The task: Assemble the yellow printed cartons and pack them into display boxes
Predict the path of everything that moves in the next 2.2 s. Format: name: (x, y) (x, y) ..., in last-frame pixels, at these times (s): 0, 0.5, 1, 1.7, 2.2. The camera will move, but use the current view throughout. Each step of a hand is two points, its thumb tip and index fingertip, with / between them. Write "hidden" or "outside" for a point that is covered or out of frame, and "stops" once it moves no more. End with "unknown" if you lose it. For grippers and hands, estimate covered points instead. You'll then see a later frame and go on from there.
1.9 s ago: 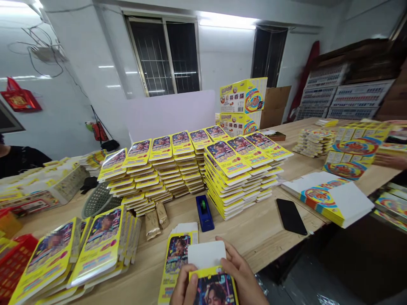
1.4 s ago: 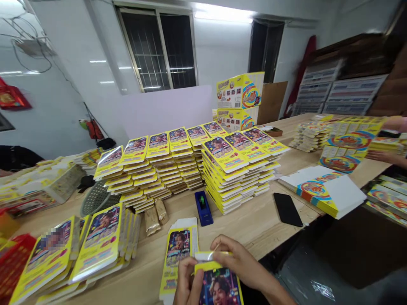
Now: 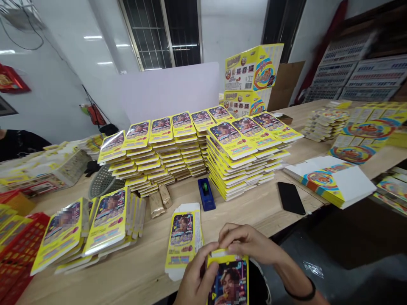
yellow printed carton: (228, 281) (227, 289) (225, 290) (196, 274) (195, 270)
left hand: (214, 263)/(217, 245) (209, 264)/(215, 253) (205, 265)/(210, 267) (181, 255)/(182, 251) (179, 243)/(179, 245)
right hand: (228, 251)/(220, 250) (239, 251)/(230, 252) (237, 262)/(222, 261) (208, 196)/(207, 198) (211, 202)/(211, 207)

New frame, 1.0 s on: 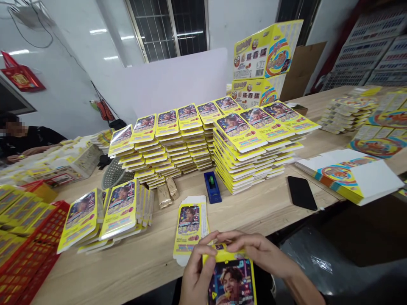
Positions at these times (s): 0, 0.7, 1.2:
yellow printed carton: (231, 278) (203, 261) (201, 258)
left hand: (211, 254)/(216, 256) (188, 243)/(188, 240) (186, 232)/(186, 234)
right hand: (244, 253)/(228, 251) (214, 189)/(213, 191) (218, 195)/(217, 200)

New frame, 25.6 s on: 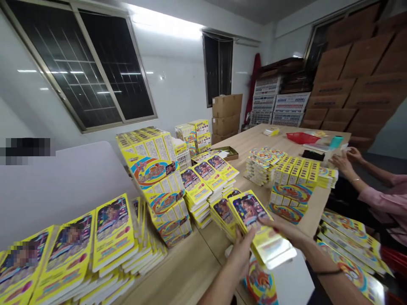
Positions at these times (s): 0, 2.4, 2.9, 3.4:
small bundle of yellow cartons: (259, 227) hidden hidden (209, 230)
left hand: (254, 230)/(243, 219) outside unknown
right hand: (257, 220)/(251, 220) outside outside outside/(151, 266)

